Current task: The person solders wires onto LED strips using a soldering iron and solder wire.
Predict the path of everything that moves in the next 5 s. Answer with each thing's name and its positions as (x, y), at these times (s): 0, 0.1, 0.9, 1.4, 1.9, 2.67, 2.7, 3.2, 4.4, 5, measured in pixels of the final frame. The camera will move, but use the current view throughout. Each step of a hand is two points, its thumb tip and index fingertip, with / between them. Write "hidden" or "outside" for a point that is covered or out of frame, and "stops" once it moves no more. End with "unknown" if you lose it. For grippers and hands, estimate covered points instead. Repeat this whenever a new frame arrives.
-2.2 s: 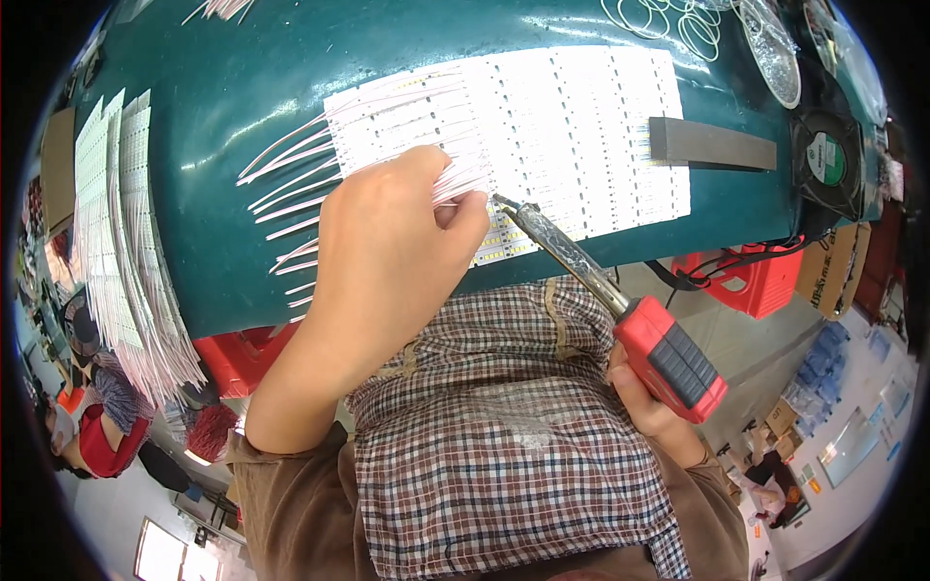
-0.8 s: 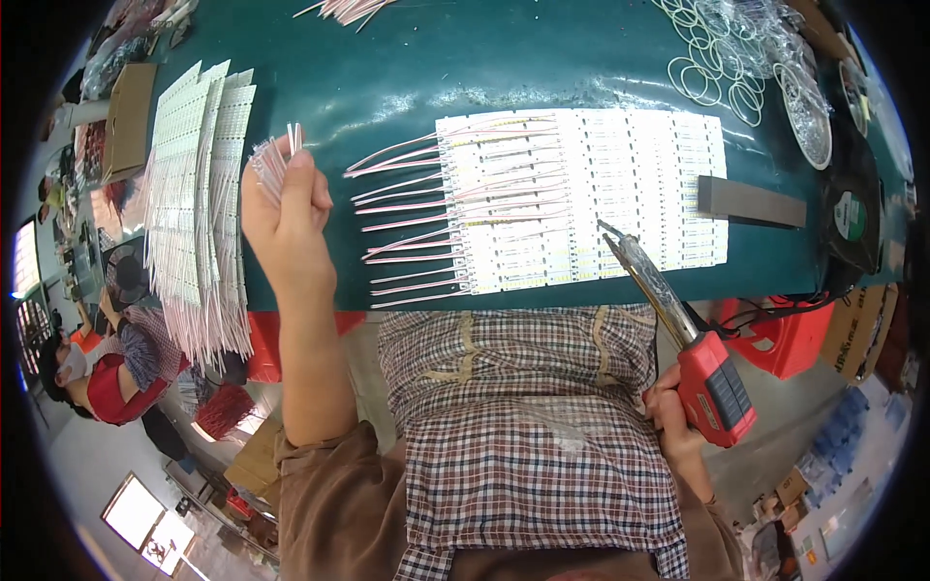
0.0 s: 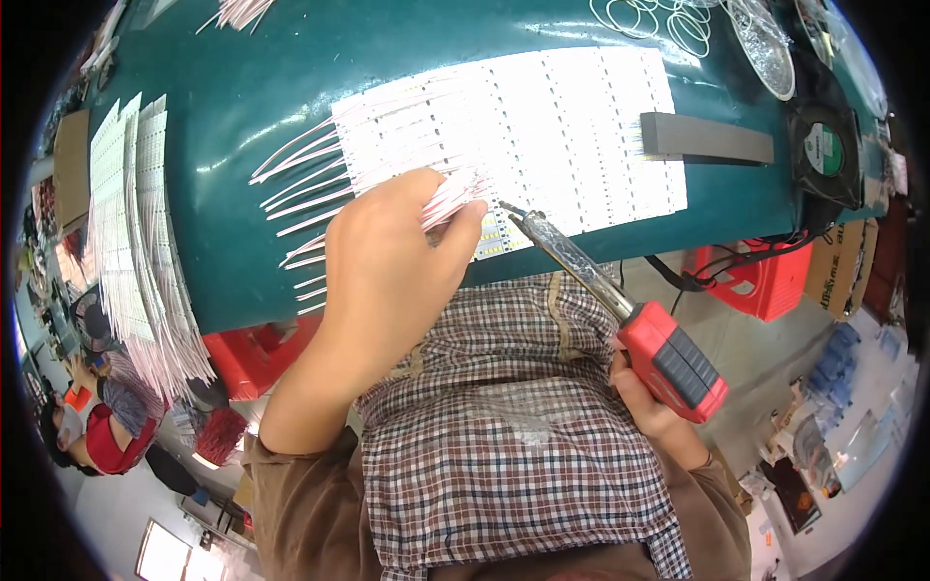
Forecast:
red soldering gun: (641, 327) (643, 322) (644, 324) (642, 322) (657, 328) (655, 336) (654, 336) (646, 331) (638, 331) (594, 324)
bundle of pink and white wires: (446, 200) (448, 200) (452, 199) (454, 195) (438, 186) (452, 221) (451, 221) (458, 222) (460, 219) (398, 210)
left hand: (474, 208)/(438, 225) (476, 206)/(439, 225) (473, 208)/(443, 219) (474, 206)/(444, 220) (461, 191)/(445, 195) (471, 234)/(447, 228) (472, 234)/(448, 229) (468, 231)/(448, 229) (482, 220)/(442, 236) (403, 228)/(403, 213)
right hand: (602, 375)/(610, 360) (601, 374)/(610, 359) (604, 375)/(613, 357) (601, 374)/(609, 354) (609, 375)/(617, 362) (607, 384)/(617, 367) (606, 383)/(616, 366) (601, 382)/(612, 358) (603, 379)/(612, 361) (582, 364)/(601, 350)

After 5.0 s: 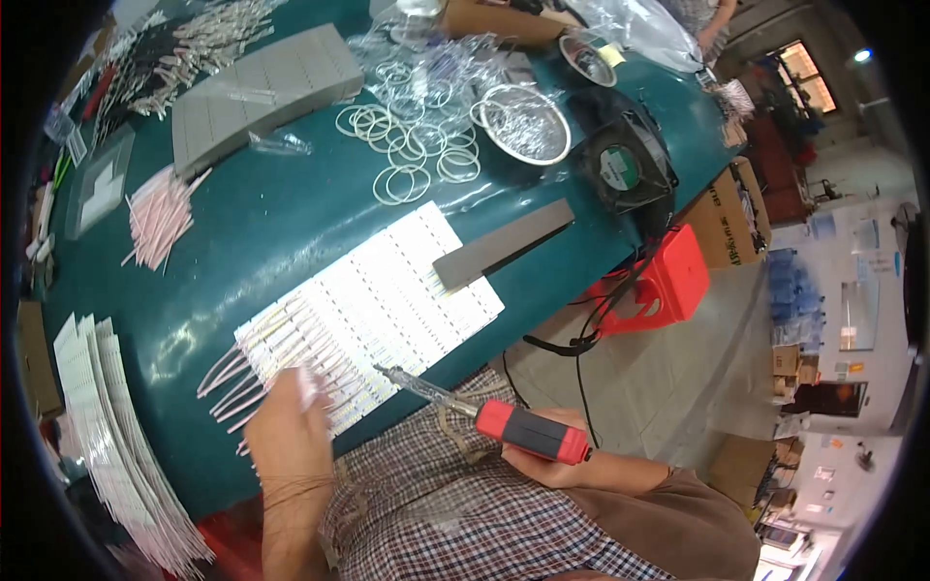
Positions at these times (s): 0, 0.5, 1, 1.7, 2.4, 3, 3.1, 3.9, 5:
red soldering gun: (491, 418) (529, 408) (538, 405) (528, 408) (538, 411) (552, 405) (553, 404) (558, 406) (546, 412)
bundle of pink and white wires: (307, 388) (335, 385) (342, 386) (349, 387) (349, 384) (348, 384) (342, 383) (332, 394) (356, 392)
left hand: (315, 400)/(311, 389) (354, 387)/(337, 391) (363, 388)/(344, 395) (365, 390)/(344, 398) (365, 393)/(348, 398) (362, 392)/(346, 396) (356, 390)/(344, 392) (352, 395)/(342, 397) (370, 393)/(352, 404)
right hand: (498, 452)/(506, 435) (517, 456)/(521, 440) (527, 457)/(527, 445) (523, 459)/(521, 442) (529, 462)/(526, 442) (536, 459)/(534, 443) (535, 459)/(534, 444) (539, 460)/(539, 447) (533, 466)/(530, 447)

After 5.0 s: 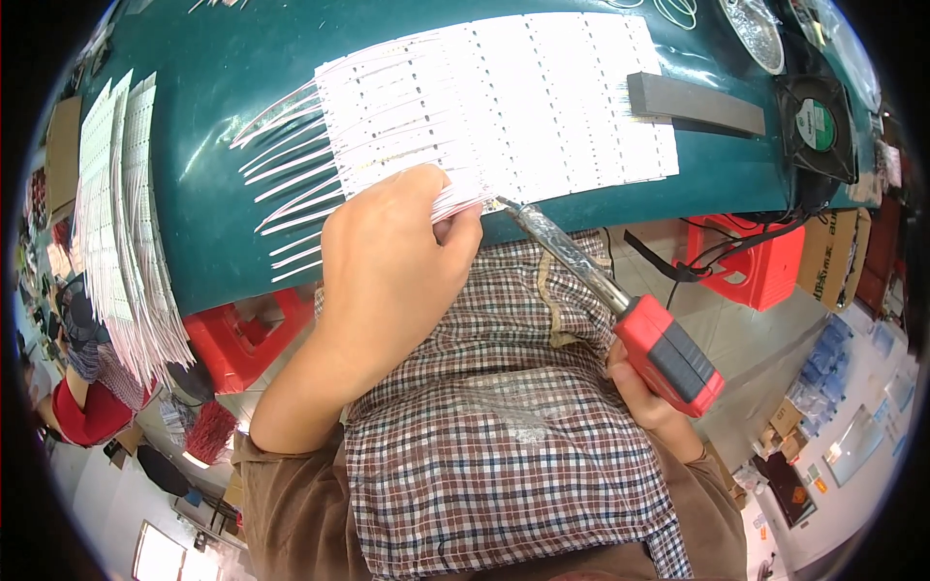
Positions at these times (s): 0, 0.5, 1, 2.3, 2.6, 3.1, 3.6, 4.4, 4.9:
red soldering gun: (639, 320) (635, 323) (655, 329) (690, 233) (676, 226) (668, 224) (678, 239) (692, 243) (693, 239)
bundle of pink and white wires: (452, 196) (453, 196) (454, 198) (495, 56) (489, 57) (493, 57) (492, 56) (479, 40) (449, 25)
left hand: (470, 204)/(440, 209) (470, 207)/(443, 210) (469, 207)/(435, 219) (514, 73)/(476, 73) (505, 71)/(469, 73) (502, 76)/(463, 84) (498, 73)/(463, 77) (496, 52)/(479, 80) (486, 33)/(471, 43)
right hand: (595, 372)/(605, 349) (596, 375)/(607, 352) (605, 376)/(615, 359) (649, 298)/(656, 268) (637, 296)/(646, 263) (630, 296)/(640, 262) (631, 308)/(640, 273) (636, 307)/(645, 277) (646, 306)/(653, 264)

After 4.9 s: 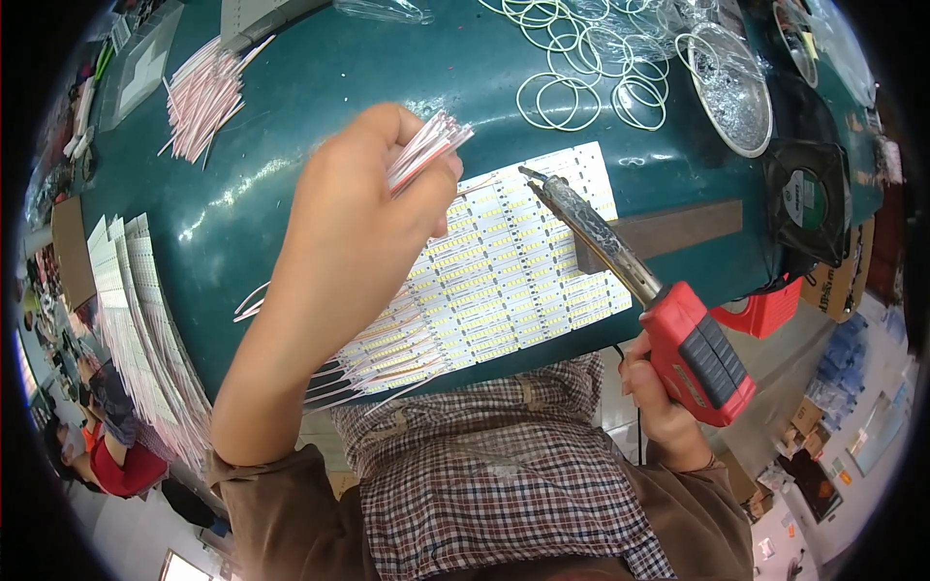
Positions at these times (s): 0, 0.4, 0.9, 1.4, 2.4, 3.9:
red soldering gun: (668, 308) (669, 313) (661, 315) (646, 316) (647, 320) (651, 326)
bundle of pink and white wires: (421, 153) (441, 165) (456, 182) (458, 187) (459, 186) (459, 195)
left hand: (455, 161)/(445, 165) (462, 181)/(450, 180) (475, 204)/(446, 213) (473, 206)/(441, 213) (474, 204)/(441, 211) (481, 215)/(448, 216)
right hand: (623, 371)/(629, 334) (617, 373)/(625, 346) (609, 378)/(618, 349) (603, 378)/(612, 350) (604, 382)/(612, 355) (605, 385)/(615, 357)

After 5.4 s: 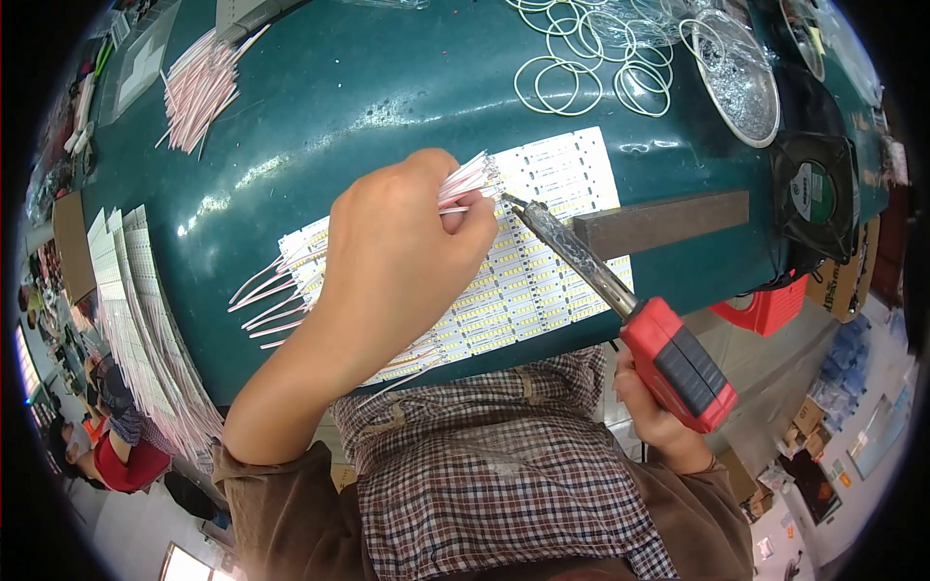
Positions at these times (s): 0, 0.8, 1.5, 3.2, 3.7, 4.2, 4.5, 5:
bundle of pink and white wires: (461, 182) (451, 169) (457, 193) hidden (459, 193) (421, 214) (457, 212) (459, 208)
left hand: (475, 207)/(450, 205) (458, 188)/(448, 196) (479, 211)/(446, 219) unknown

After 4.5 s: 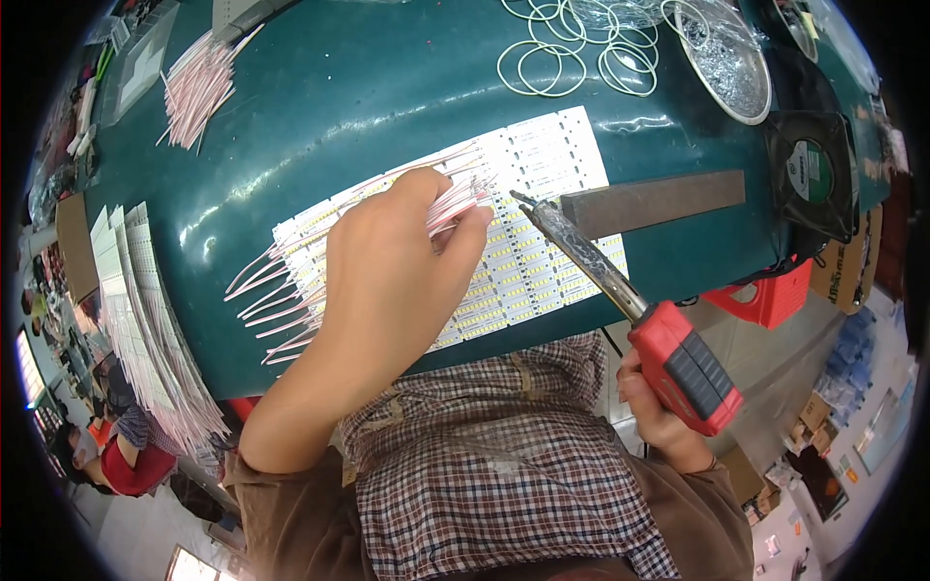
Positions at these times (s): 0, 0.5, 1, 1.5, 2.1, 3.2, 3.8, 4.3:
bundle of pink and white wires: (450, 205) (452, 200) (453, 198) (454, 197) (447, 187) (454, 204) stops

